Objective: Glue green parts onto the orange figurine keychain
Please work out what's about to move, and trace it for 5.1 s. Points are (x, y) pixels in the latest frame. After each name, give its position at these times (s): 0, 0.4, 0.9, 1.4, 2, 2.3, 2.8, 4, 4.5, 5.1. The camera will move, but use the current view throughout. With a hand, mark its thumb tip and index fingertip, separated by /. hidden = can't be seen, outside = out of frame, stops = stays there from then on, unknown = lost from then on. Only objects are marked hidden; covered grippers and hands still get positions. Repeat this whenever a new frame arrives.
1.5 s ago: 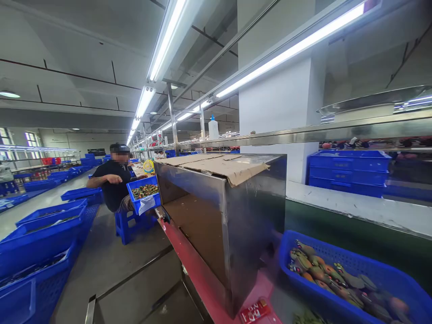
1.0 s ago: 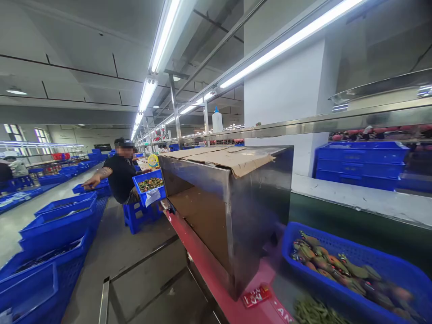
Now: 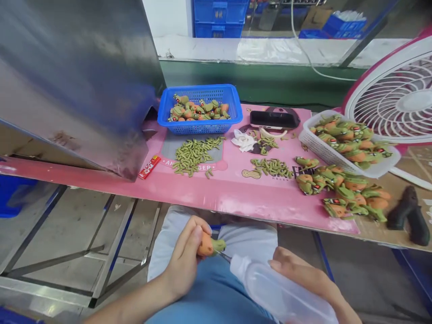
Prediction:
orange and green figurine: (209, 245) (210, 241) (210, 242) (209, 243) (208, 244) (207, 244) (207, 235) (164, 211) (171, 236) (188, 254)
clear plastic glue bottle: hidden (279, 294) (277, 292) (275, 295) (277, 300) (276, 300) (259, 272) (274, 186) stops
small green limb piece: (207, 175) (207, 175) (207, 175) (207, 175) (207, 175) (207, 175) (207, 175) (207, 175) (205, 175) (195, 254)
left hand: (202, 223)/(209, 237) (203, 224)/(208, 235) (203, 225)/(208, 236) (201, 226)/(206, 236) (200, 226)/(204, 238) (200, 227)/(205, 239) (198, 222)/(203, 232) (156, 198)/(164, 206) (161, 217)/(171, 231) (191, 230)/(189, 250)

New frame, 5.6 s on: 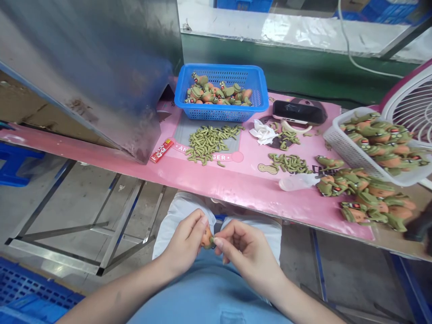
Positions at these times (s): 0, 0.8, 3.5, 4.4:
orange and green figurine: (207, 238) (207, 228) hidden (206, 199)
crumpled white tissue: (263, 132) (263, 132) (267, 117) (248, 236)
left hand: (210, 215)/(206, 235) (210, 202)/(210, 221) unknown
right hand: (213, 236)/(219, 245) (234, 222)/(225, 218) (273, 120)/(272, 119) (252, 252)/(233, 232)

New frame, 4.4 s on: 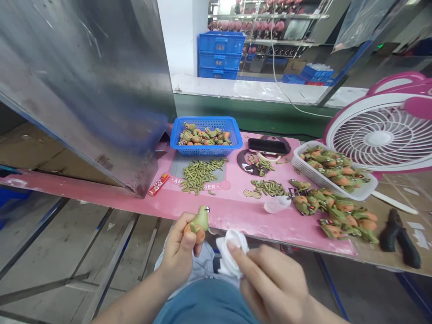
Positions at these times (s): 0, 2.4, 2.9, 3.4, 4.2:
orange and green figurine: (198, 225) (214, 254) (216, 258) stops
clear plastic glue bottle: (277, 204) (300, 276) (278, 294) stops
crumpled white tissue: (232, 252) (234, 167) stops
left hand: (191, 230)/(199, 236) (213, 234)/(219, 247) (214, 237)/(222, 252) (213, 239)/(220, 254) (215, 237)/(222, 250)
right hand: (240, 270)/(222, 252) (298, 288)/(285, 255) (280, 320)/(267, 270) (277, 314)/(262, 271) (280, 312)/(271, 271)

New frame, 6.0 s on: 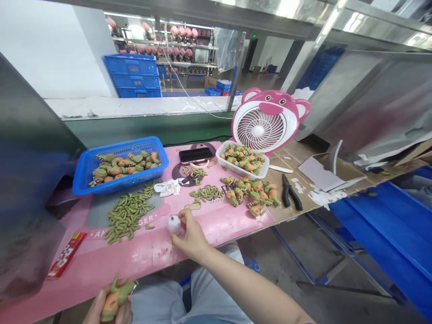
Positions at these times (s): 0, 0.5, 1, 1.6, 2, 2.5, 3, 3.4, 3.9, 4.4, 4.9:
orange and green figurine: hidden hidden outside (160, 310) (168, 315) (172, 316) (181, 317) outside outside (156, 301) (166, 290)
small green limb piece: hidden hidden (133, 307) (161, 288) hidden hidden hidden hidden hidden hidden hidden
small green limb piece: hidden hidden hidden (206, 209) (165, 307) (168, 305) (174, 313) outside (164, 320) (157, 284) (173, 287)
right hand: (171, 235)/(176, 220) (199, 205)/(199, 201) (195, 205)/(195, 202) (206, 211)/(206, 214) (169, 301)/(172, 302) (172, 294)/(175, 303) (177, 305)/(179, 315) outside/(177, 321) (163, 320)/(161, 306) (159, 323)/(165, 297) (163, 321)/(171, 293)

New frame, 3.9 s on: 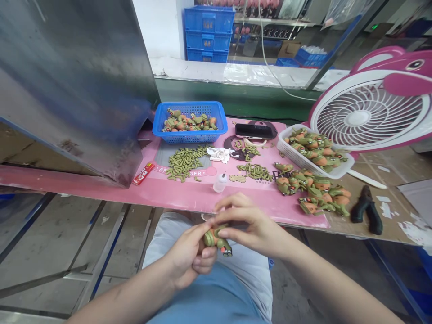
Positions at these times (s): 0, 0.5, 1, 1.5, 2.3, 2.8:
orange and green figurine: (216, 239) (211, 218) (216, 218) (228, 225) (219, 243) (219, 243)
small green limb piece: hidden hidden hidden (235, 235) (227, 258) (224, 257)
small green limb piece: (218, 231) (214, 209) (227, 217) (242, 225) (230, 247) hidden
left hand: (220, 220)/(216, 238) (200, 208)/(208, 209) (209, 215)/(212, 205) (231, 242)/(228, 212) (215, 248)/(227, 234) (217, 243)/(226, 237)
right hand: (221, 230)/(214, 224) (215, 231)/(219, 219) (217, 232)/(221, 221) (242, 231)/(241, 215) (239, 240)/(240, 263) (233, 245)/(236, 270)

